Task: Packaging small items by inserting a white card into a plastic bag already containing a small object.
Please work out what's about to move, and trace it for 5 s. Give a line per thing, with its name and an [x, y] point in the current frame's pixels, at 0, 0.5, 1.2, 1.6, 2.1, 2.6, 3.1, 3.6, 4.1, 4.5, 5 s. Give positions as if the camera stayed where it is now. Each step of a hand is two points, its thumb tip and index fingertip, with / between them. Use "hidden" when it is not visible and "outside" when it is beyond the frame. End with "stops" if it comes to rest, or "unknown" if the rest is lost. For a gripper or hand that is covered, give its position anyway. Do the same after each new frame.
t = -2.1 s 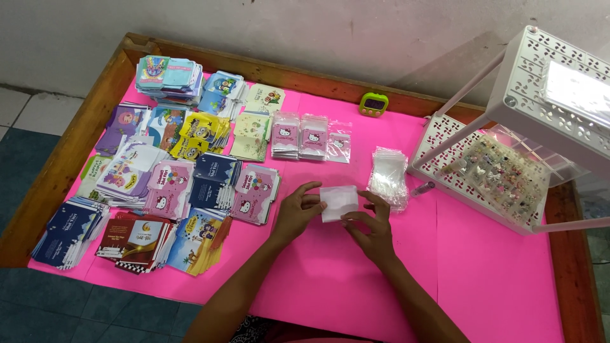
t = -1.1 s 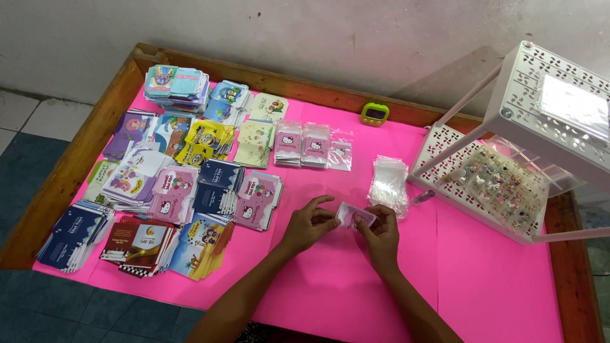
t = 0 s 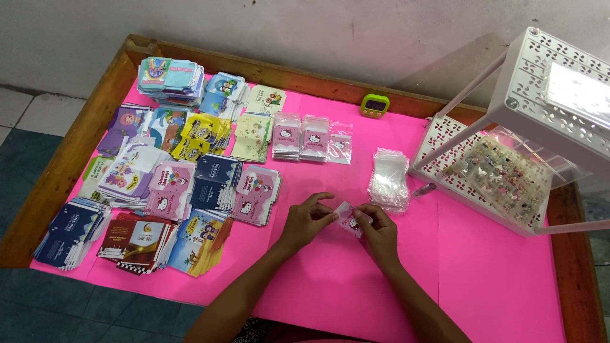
pink Hello Kitty card envelope: [352, 220] [353, 221] [351, 222] [353, 206] [358, 209] [357, 209] [355, 205] [351, 202] [348, 200] [354, 199] [331, 236]
left hand: [335, 215]/[333, 197] [336, 217]/[336, 198] [338, 217]/[349, 211] [333, 209]/[343, 197] [338, 213]/[346, 202] [338, 213]/[345, 202] [336, 208]/[343, 198] [334, 206]/[339, 194] [332, 205]/[336, 193] [340, 212]/[341, 198] [341, 219]/[338, 211]
right hand: [355, 213]/[354, 209] [355, 213]/[356, 210] [356, 212]/[356, 210] [340, 219]/[352, 203] [341, 222]/[355, 209] [340, 222]/[356, 209] [348, 218]/[353, 208] [358, 213]/[353, 209] [358, 212]/[352, 213] [362, 211]/[363, 212] [341, 225]/[338, 224]

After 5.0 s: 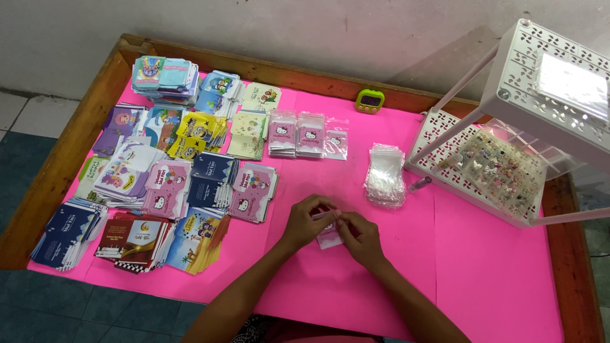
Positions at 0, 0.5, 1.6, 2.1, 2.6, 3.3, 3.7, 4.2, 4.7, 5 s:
pink Hello Kitty card envelope: [328, 232] [329, 228] [340, 213] [337, 239] [346, 227] [337, 215] [338, 214] [335, 214] [332, 214] [332, 222]
small clear plastic bag: hidden hidden hidden hidden hidden [384, 170] [386, 171] [352, 182] [324, 188] [323, 187]
left hand: [338, 215]/[335, 207] [334, 211]/[335, 211] [352, 245]/[351, 225] [338, 213]/[335, 214] [314, 192]/[312, 192] [325, 216]/[329, 213] [327, 210]/[334, 204] [337, 212]/[328, 184] [313, 189]/[303, 173] [314, 190]/[305, 174]
right hand: [338, 220]/[334, 219] [339, 217]/[335, 219] [354, 208]/[344, 211] [342, 219]/[339, 226] [346, 213]/[342, 224] [374, 198]/[381, 199] [367, 196]/[380, 187] [345, 215]/[353, 191] [328, 226]/[338, 203] [327, 234]/[337, 210]

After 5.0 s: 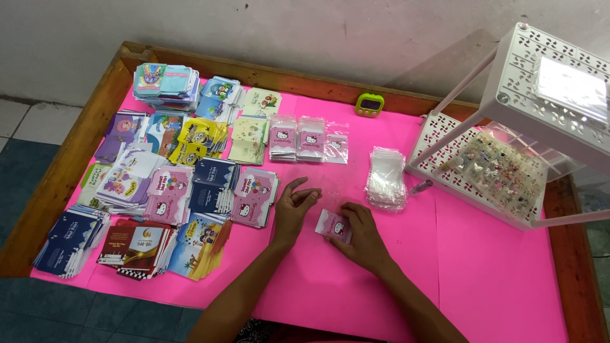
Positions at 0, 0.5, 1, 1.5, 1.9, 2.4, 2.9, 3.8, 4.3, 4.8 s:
pink Hello Kitty card envelope: [334, 226] [342, 215] [347, 211] [342, 218] [338, 207] [339, 204] [343, 204] stops
small clear plastic bag: [324, 191] [319, 188] [320, 187] [331, 204] [334, 201] [337, 201] [343, 203] [348, 206] stops
left hand: [316, 194]/[306, 179] [316, 193]/[302, 179] [324, 198]/[313, 183] [329, 204]/[322, 185] [322, 200]/[313, 182] [338, 216]/[326, 191] [330, 204]/[328, 199] [336, 208]/[332, 203] [338, 210]/[334, 205] [332, 207]/[328, 203]
right hand: [329, 238]/[339, 213] [345, 222]/[346, 212] [350, 213]/[351, 206] [344, 218]/[345, 209] [346, 217]/[346, 211] [350, 214]/[351, 212] [352, 215]/[353, 212] [354, 214]/[359, 209] [356, 214]/[360, 214] [354, 214]/[360, 216]

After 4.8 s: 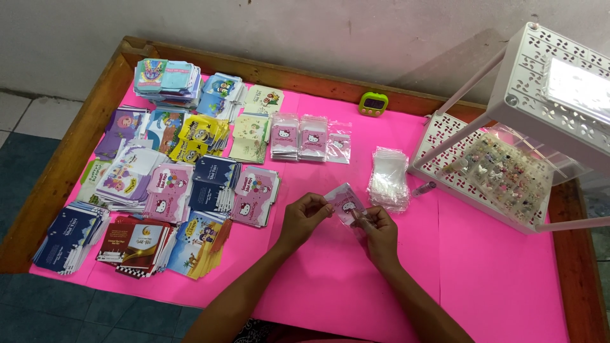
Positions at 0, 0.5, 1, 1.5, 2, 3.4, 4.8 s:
pink Hello Kitty card envelope: [345, 204] [338, 204] [340, 203] [344, 207] [345, 205] [343, 205] [365, 226]
small clear plastic bag: [348, 208] [341, 205] [343, 197] [344, 201] [346, 200] [344, 200] [366, 225]
left hand: [332, 207]/[329, 204] [320, 201]/[322, 198] [345, 221]/[339, 212] [334, 212]/[333, 209] [335, 212]/[334, 207] [332, 209]/[331, 205] [345, 233]/[345, 231]
right hand: [355, 215]/[360, 217] [363, 210]/[362, 207] [352, 214]/[349, 211] [358, 212]/[355, 211] [356, 213]/[355, 212] [351, 214]/[353, 211] [364, 210]/[364, 208]

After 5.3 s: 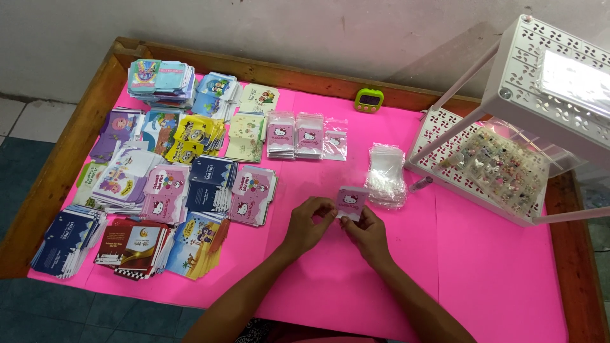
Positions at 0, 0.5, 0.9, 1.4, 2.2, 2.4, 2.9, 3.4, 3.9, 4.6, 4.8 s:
pink Hello Kitty card envelope: [350, 203] [345, 196] [345, 172] [336, 143] stops
small clear plastic bag: [351, 199] [347, 190] [346, 168] [336, 138] stops
pink Hello Kitty card with white back: [250, 195] [250, 195] [250, 195] [250, 195] [250, 195] [250, 195] [250, 195] [246, 188] [291, 173] [328, 209] [324, 205]
left hand: [335, 210]/[334, 206] [329, 207]/[329, 203] [318, 198]/[317, 189] [320, 201]/[319, 192] [320, 201]/[319, 192] [322, 202]/[322, 194] [285, 190]/[267, 177] [270, 186]/[262, 185] [273, 183]/[273, 180] [321, 199]/[313, 183] [309, 195]/[297, 170]
right hand: [341, 219]/[349, 222] [350, 219]/[347, 204] [350, 188]/[350, 189] [342, 157]/[348, 153] [334, 162]/[345, 155] [329, 166]/[343, 153] [328, 223]/[331, 203] [327, 224]/[330, 203] [329, 222]/[330, 204] [348, 207]/[351, 195] [349, 206]/[353, 193]

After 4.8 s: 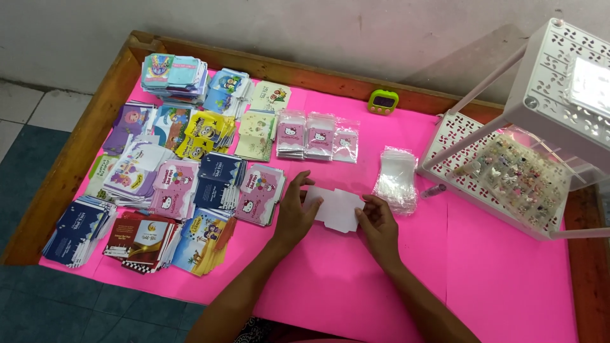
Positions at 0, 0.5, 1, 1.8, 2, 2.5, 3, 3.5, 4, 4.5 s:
pink Hello Kitty card with white back: [334, 209] [344, 196] [346, 197] [346, 199] [344, 201] [343, 204] [342, 203] [332, 200] stops
small purple glue stick: [433, 191] [433, 191] [433, 191] [433, 191] [433, 191] [433, 191] [435, 195] [362, 223] [354, 234] [367, 225]
left hand: [319, 198]/[307, 173] [320, 193]/[307, 169] [325, 202]/[322, 186] [324, 201]/[327, 192] [325, 199]/[327, 192] [330, 208]/[324, 192] [326, 216]/[335, 205] [334, 215]/[337, 207] [335, 218]/[338, 209] [335, 219]/[336, 212]
right hand: [358, 211]/[364, 198] [354, 211]/[357, 204] [364, 207]/[365, 199] [365, 205]/[366, 198] [362, 206]/[362, 203] [453, 204]/[460, 205] [435, 191]/[449, 192] [348, 224]/[358, 213] [347, 230]/[351, 228] [359, 221]/[364, 220]

